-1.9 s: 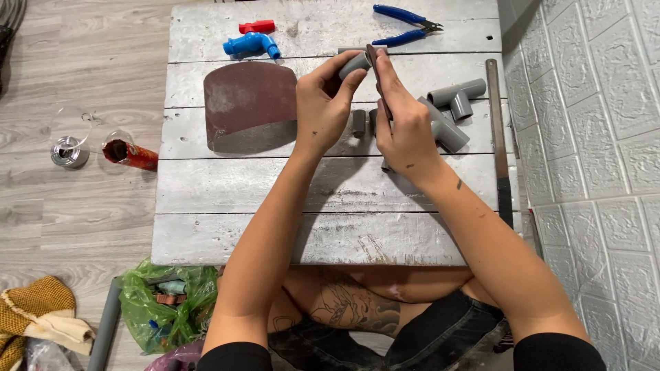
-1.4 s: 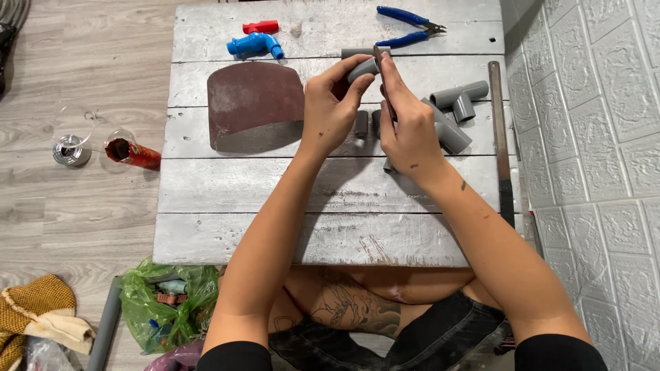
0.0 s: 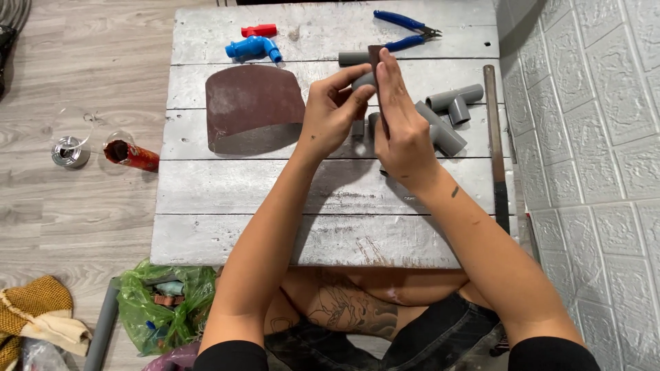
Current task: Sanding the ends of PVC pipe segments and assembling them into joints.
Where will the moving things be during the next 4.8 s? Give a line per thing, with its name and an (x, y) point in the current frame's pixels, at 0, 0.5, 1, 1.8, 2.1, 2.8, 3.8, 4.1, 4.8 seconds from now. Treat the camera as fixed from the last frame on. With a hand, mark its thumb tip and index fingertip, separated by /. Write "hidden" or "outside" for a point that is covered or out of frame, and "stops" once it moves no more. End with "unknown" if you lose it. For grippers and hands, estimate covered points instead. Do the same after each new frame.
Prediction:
short gray PVC pipe segment: (364, 81) (366, 86) (359, 86) (356, 85) (359, 82) (344, 67) (362, 83) (354, 89) (361, 101)
small brown sandpaper strip: (376, 74) (376, 69) (369, 71) (367, 72) (375, 69) (371, 73) (385, 62) (362, 75) (359, 73)
left hand: (375, 92)/(376, 69) (373, 98)/(378, 75) (371, 94)/(375, 73) (364, 90)/(369, 68) (358, 85)/(370, 67) (345, 73)/(349, 52) (360, 86)/(373, 69) (365, 87)/(374, 72) (370, 94)/(379, 87)
right hand: (383, 115)/(380, 63) (389, 104)/(381, 60) (386, 106)/(371, 67) (394, 96)/(367, 70) (399, 93)/(375, 62) (401, 98)/(374, 65) (410, 87)/(388, 54) (389, 99)/(364, 73) (381, 95)/(361, 71)

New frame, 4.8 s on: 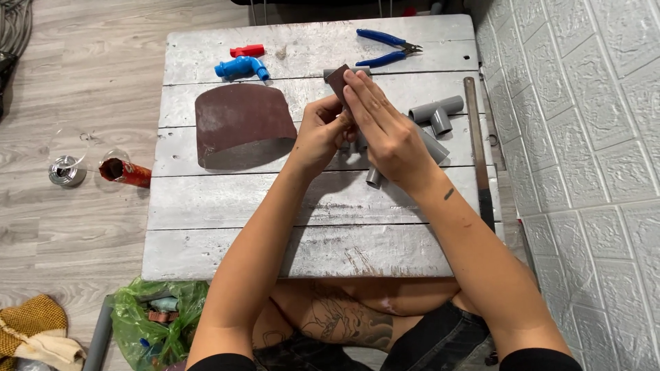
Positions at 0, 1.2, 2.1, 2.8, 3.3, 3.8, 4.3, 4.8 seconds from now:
short gray PVC pipe segment: (345, 114) (345, 110) (347, 103) (344, 95) (348, 99) (339, 95) stops
small brown sandpaper strip: (340, 89) (341, 83) (349, 88) (361, 88) (358, 83) (350, 88) (358, 87) (356, 89)
left hand: (354, 108)/(362, 101) (352, 117)/(361, 96) (344, 105)/(358, 93) (343, 96)/(354, 84) (357, 107)/(360, 89) (351, 100)/(352, 86) (356, 106)/(355, 87) (350, 102)/(349, 85)
right hand: (363, 109)/(343, 87) (384, 107)/(349, 80) (362, 117)/(350, 84) (374, 107)/(361, 74) (370, 116)/(360, 75) (368, 122)/(352, 83) (369, 122)/(365, 74) (365, 124)/(360, 76)

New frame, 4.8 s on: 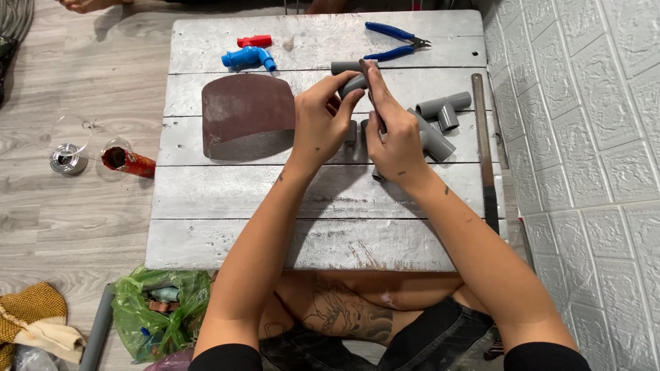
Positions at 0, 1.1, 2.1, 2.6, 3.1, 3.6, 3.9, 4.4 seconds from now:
short gray PVC pipe segment: (354, 85) (354, 88) (357, 94) (358, 93) (354, 90) (361, 96) stops
left hand: (360, 94)/(360, 76) (362, 99)/(362, 77) (364, 104)/(363, 80) (366, 105)/(364, 81) (366, 98)/(364, 78) (370, 106)/(372, 85) (370, 110)/(373, 91) (369, 107)/(365, 78)
right hand: (375, 116)/(373, 67) (378, 115)/(369, 68) (378, 114)/(371, 68) (381, 114)/(372, 66) (380, 112)/(373, 65) (389, 104)/(387, 66) (377, 108)/(374, 64) (380, 113)/(377, 67)

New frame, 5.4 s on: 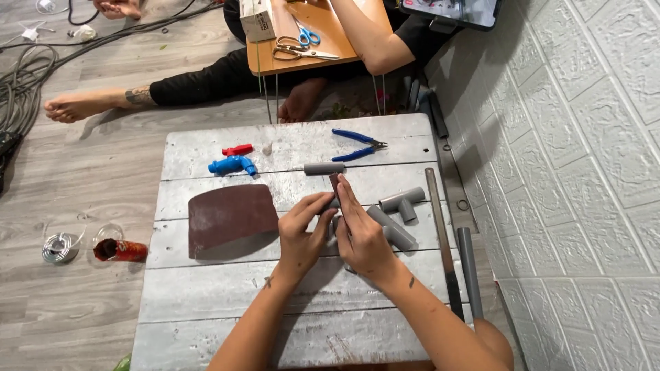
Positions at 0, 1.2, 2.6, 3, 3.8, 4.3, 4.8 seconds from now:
short gray PVC pipe segment: (331, 205) (332, 215) (316, 206) (318, 207) (324, 211) (323, 213) (319, 210)
small brown sandpaper strip: (336, 190) (345, 183) (353, 204) (363, 192) (492, 276) (500, 299) (473, 288)
left hand: (334, 206)/(334, 191) (338, 220)/(339, 205) (320, 209)/(321, 196) (322, 211)/(323, 198) (328, 214)/(331, 202) (328, 218)/(333, 207) (322, 214)/(326, 201)
right hand: (342, 213)/(335, 182) (352, 201)/(346, 174) (355, 216)/(371, 182) (374, 197)/(378, 198) (512, 286)/(503, 260) (519, 302)/(506, 266) (498, 294)/(504, 270)

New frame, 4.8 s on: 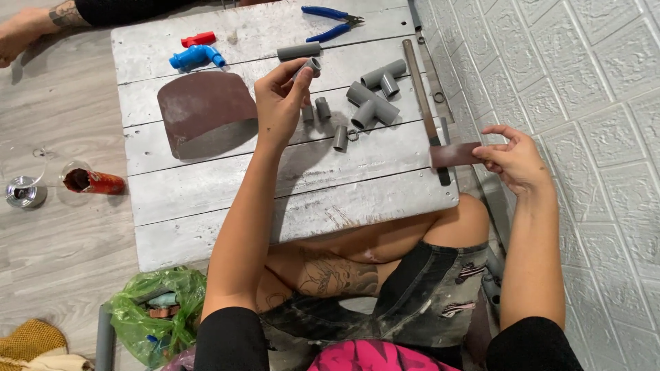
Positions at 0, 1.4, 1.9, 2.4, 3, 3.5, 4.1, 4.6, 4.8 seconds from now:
short gray PVC pipe segment: (307, 70) (295, 67) (300, 66) (287, 62) (288, 63) (283, 61) (292, 65) (292, 66) (280, 60)
small brown sandpaper strip: (457, 155) (301, 50) (303, 49) (298, 57) (298, 54) (297, 61) (304, 58) (298, 56) (293, 57)
left hand: (311, 71)/(313, 60) (305, 67)/(296, 50) (307, 67)/(302, 53) (297, 60)/(292, 45) (299, 63)/(291, 46) (295, 59)/(286, 43) (303, 64)/(297, 49) (304, 66)/(297, 51) (293, 59)/(286, 45)
right hand: (479, 153)/(484, 132) (309, 76)/(304, 53) (317, 78)/(304, 39) (312, 81)/(300, 45) (309, 80)/(298, 42) (306, 82)/(294, 46) (316, 78)/(300, 36) (314, 81)/(297, 41) (312, 83)/(292, 47)

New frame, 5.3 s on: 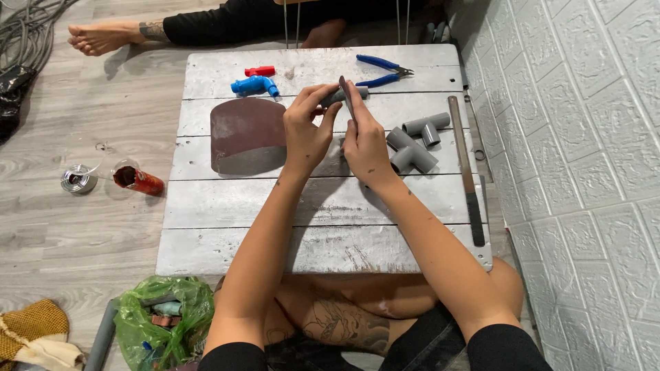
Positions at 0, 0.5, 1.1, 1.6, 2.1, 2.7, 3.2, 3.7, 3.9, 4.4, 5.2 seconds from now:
small brown sandpaper strip: (349, 100) (347, 100) (349, 104) (331, 110) (336, 114) (336, 112) (337, 107) (338, 113) (340, 111) (354, 99) (351, 101)
left hand: (341, 99)/(339, 81) (339, 97)/(334, 82) (330, 98)/(334, 83) (323, 96)/(323, 79) (329, 101)/(329, 82) (326, 99)/(327, 82) (326, 95)/(327, 78) (327, 98)/(329, 81) (330, 98)/(333, 80) (339, 98)/(337, 80) (343, 98)/(339, 83)
right hand: (354, 121)/(349, 79) (356, 122)/(345, 82) (355, 123)/(363, 65) (578, 222)/(578, 208) unknown

